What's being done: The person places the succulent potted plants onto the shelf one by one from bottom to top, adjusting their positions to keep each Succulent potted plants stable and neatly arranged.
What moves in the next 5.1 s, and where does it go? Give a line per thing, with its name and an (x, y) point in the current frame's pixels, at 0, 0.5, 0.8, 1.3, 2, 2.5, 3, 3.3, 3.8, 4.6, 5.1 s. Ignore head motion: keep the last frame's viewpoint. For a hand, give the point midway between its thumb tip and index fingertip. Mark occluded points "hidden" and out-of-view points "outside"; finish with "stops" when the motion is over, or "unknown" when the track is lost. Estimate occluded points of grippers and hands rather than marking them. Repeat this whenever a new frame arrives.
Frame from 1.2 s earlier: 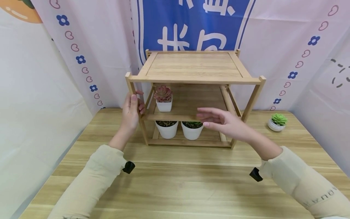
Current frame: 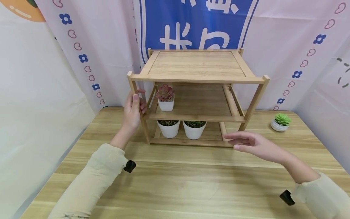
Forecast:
right hand: (225, 141) (239, 144) (244, 143) (256, 138) (274, 132) (284, 130) (291, 128) (293, 128) (292, 127) (285, 126) (284, 125)

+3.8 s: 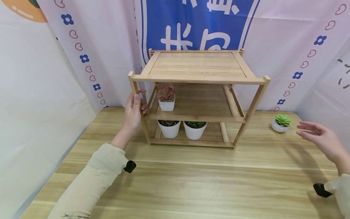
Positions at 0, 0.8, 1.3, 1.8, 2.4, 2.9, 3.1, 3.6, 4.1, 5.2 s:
right hand: (292, 128) (286, 126) (285, 126) (287, 125) (282, 125) (279, 125) (276, 126) (275, 125) (275, 125) (279, 120)

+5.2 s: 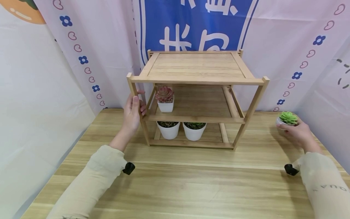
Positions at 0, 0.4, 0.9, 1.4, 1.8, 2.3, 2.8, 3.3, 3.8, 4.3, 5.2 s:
green succulent in small round white pot: (287, 120) (285, 119) (282, 118) (277, 118) (275, 120) (275, 119) (274, 119) (273, 122) (270, 125) (265, 128) (254, 134)
right hand: (278, 121) (274, 119) (271, 119) (265, 120) (265, 120) (264, 120) (264, 121) (263, 123) (262, 128) (257, 132) (248, 135)

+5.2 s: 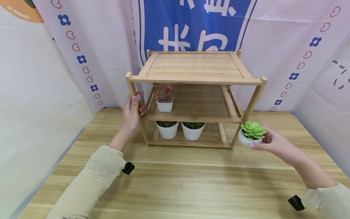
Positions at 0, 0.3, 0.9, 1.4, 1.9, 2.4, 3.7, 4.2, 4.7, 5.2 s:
green succulent in small round white pot: (252, 134) (247, 135) (239, 136) (227, 135) (217, 135) (212, 132) (195, 123) (192, 119) (194, 110) (194, 105)
right hand: (246, 135) (241, 135) (232, 137) (221, 136) (211, 136) (206, 133) (190, 127) (187, 123) (189, 114) (190, 107)

